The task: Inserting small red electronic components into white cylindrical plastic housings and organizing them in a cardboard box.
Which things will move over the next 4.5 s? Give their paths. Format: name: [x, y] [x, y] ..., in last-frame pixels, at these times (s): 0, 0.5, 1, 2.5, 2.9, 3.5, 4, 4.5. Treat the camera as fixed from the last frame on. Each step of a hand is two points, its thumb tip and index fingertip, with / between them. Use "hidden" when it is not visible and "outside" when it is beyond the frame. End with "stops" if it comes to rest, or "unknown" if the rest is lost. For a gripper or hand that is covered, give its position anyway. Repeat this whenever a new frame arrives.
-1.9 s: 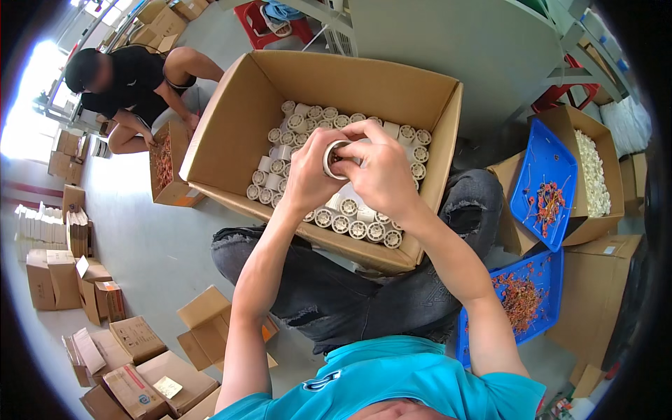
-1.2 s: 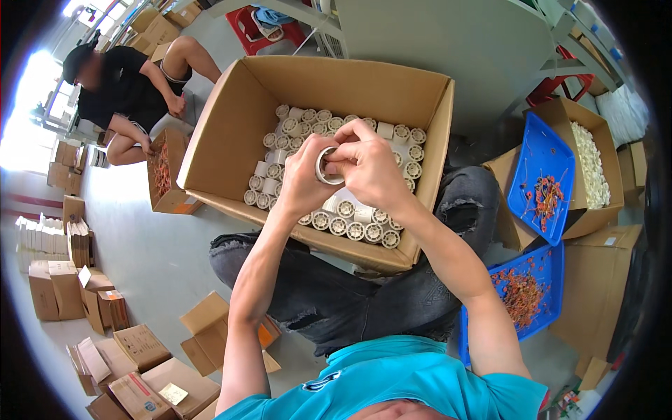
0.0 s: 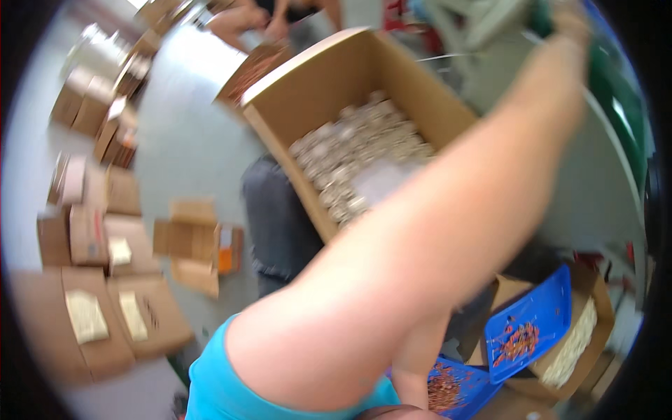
white cylindrical plastic housing: hidden hidden hidden hidden hidden [397, 210] [403, 225] [341, 161]
small red wired component: hidden hidden hidden hidden hidden hidden [472, 348] [397, 158]
small open cardboard box with orange label: [200, 247] [200, 247] [203, 255] hidden hidden [207, 156] stops
left hand: [456, 272]/[460, 243] [513, 105]/[523, 92] [236, 269]/[225, 258] [343, 161]/[345, 147] [346, 163]/[359, 138] [397, 220]/[411, 202] [406, 257]/[427, 225] [350, 167]/[371, 157]
right hand: [446, 164]/[460, 155] [435, 176]/[442, 155] [436, 173]/[444, 153] [439, 373]/[450, 371] [424, 380]/[428, 380] [426, 368]/[430, 370] [463, 357]/[474, 351] [403, 166]/[402, 149]

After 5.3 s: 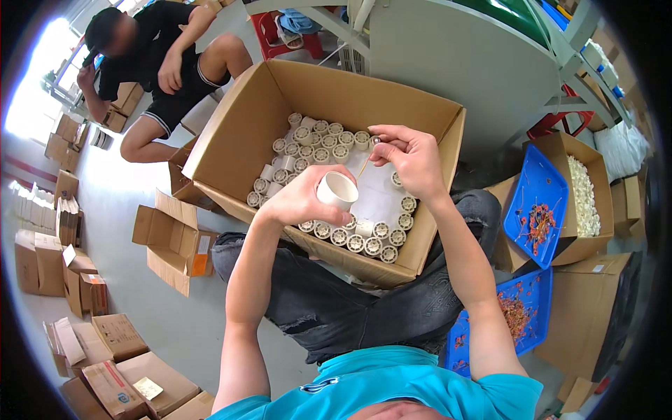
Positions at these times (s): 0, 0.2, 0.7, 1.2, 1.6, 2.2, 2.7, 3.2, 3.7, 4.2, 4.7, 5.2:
white cylindrical plastic housing: [337, 192] [326, 168] [335, 161] [339, 164] [348, 172] [351, 176] [350, 179] [353, 178] [352, 184] [346, 170] [348, 175] [354, 172]
small red wired component: [374, 143] [383, 135] [373, 149] [364, 153] [351, 167] hidden hidden hidden hidden hidden hidden hidden
left hand: [348, 220]/[350, 193] [345, 192]/[340, 161] [356, 168]/[339, 139] [359, 171]/[343, 143] [358, 179]/[355, 148] [362, 184]/[359, 152] [355, 185]/[358, 156] [356, 185]/[360, 157] [352, 191]/[355, 164] [356, 177]/[355, 149] [354, 182]/[356, 154] [360, 189]/[360, 157]
right hand: [378, 145]/[370, 134] [386, 139]/[379, 127] [384, 150]/[384, 137] [372, 159]/[368, 147] [354, 173]/[352, 161] [354, 177]/[349, 166] [348, 184]/[344, 172] [351, 182]/[348, 172] [351, 185]/[346, 174] [350, 173]/[344, 164] [347, 177]/[342, 167] [356, 177]/[349, 166]

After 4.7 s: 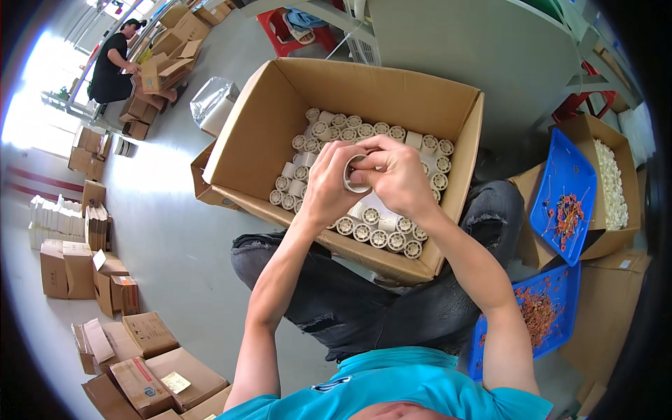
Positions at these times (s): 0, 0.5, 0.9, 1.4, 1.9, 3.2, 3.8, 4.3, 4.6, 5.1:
white cylindrical plastic housing: [357, 173] [364, 170] [360, 175] [355, 171] outside hidden hidden hidden hidden hidden
white cylindrical plastic housing: hidden hidden hidden hidden hidden hidden [362, 148] [332, 156] [331, 157] [308, 136]
left hand: [366, 180]/[363, 151] [372, 186]/[369, 153] [367, 187]/[364, 158] [371, 182]/[366, 152] outside [369, 158]/[369, 148] [358, 169]/[355, 142] [327, 172]/[327, 153] [316, 177]/[323, 154] [319, 154]/[314, 139]
right hand: [357, 176]/[351, 165] [366, 175]/[358, 163] [358, 179]/[353, 168] [362, 173]/[356, 167] [424, 122]/[421, 104] [497, 323]/[504, 317] [497, 286]/[505, 282] [522, 304]/[525, 307] [528, 309]/[532, 310] [532, 282]/[534, 281]

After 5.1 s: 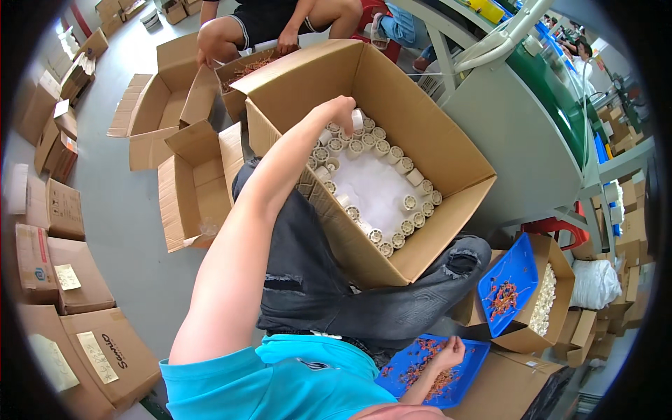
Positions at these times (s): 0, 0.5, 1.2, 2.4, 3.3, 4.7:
white cylindrical plastic housing: [355, 120] [209, 174] [415, 108] [401, 154] [414, 179] [406, 182]
small red wired component: [457, 341] [492, 292] [472, 191] [451, 171] hidden hidden
left hand: [355, 139]/[355, 125] [221, 173]/[206, 170] [429, 134]/[424, 104] [406, 166]/[415, 138] [404, 181]/[426, 163] [409, 191]/[419, 172]
right hand: [453, 339]/[454, 339] [494, 303]/[498, 298] [476, 200]/[479, 183] [450, 176]/[464, 167] [411, 180]/[415, 170] [408, 183]/[407, 177]

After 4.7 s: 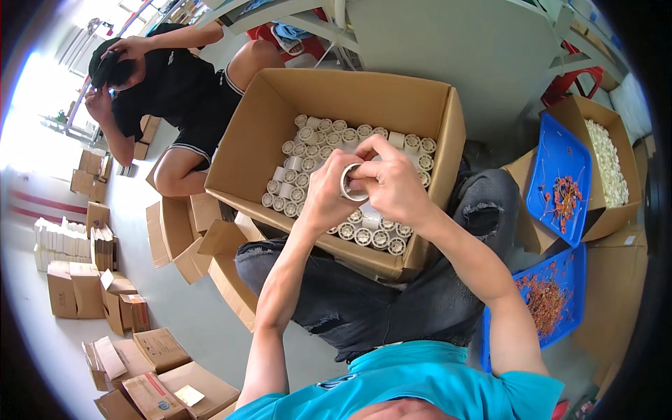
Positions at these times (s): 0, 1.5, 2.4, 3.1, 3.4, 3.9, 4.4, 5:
white cylindrical plastic housing: hidden hidden hidden [334, 141] [344, 148] [339, 156] [356, 159] [378, 163]
left hand: [369, 183]/[360, 163] [499, 26]/[517, 6] [326, 155]/[323, 147] [337, 153]/[330, 128] [340, 144]/[345, 140] [333, 146]/[345, 145] [361, 156]/[361, 154] [393, 169]/[394, 150]
right hand: [356, 183]/[351, 179] [396, 125]/[389, 112] [377, 168]/[376, 155] [418, 146]/[421, 121] [511, 305]/[515, 300] [523, 293]/[523, 296] [518, 304]/[524, 303] [572, 283]/[576, 277]

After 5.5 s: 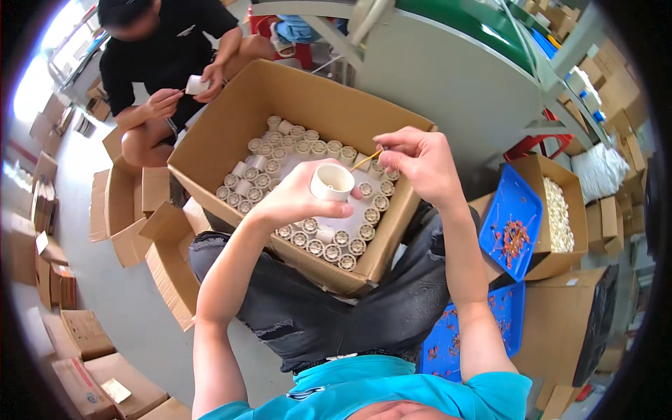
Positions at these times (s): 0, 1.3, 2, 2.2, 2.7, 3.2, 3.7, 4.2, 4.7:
white cylindrical plastic housing: [332, 185] [318, 165] [340, 181] [340, 180] [339, 180] [335, 162] outside outside outside
small red wired component: [378, 152] [347, 173] [340, 178] [339, 175] [338, 168] [336, 161] hidden hidden hidden
left hand: [352, 217]/[355, 189] [334, 169]/[321, 143] [344, 184]/[348, 158] [352, 185]/[350, 158] [346, 185]/[347, 159] [352, 170]/[346, 137] outside [427, 53]/[435, 36] [319, 252]/[317, 230]
right hand: [382, 162]/[373, 146] [356, 179]/[354, 165] [338, 186]/[337, 173] [340, 183]/[337, 170] [339, 181]/[336, 174] [349, 164]/[348, 152] [410, 138]/[414, 121] [453, 149]/[461, 133] [438, 330]/[445, 329]

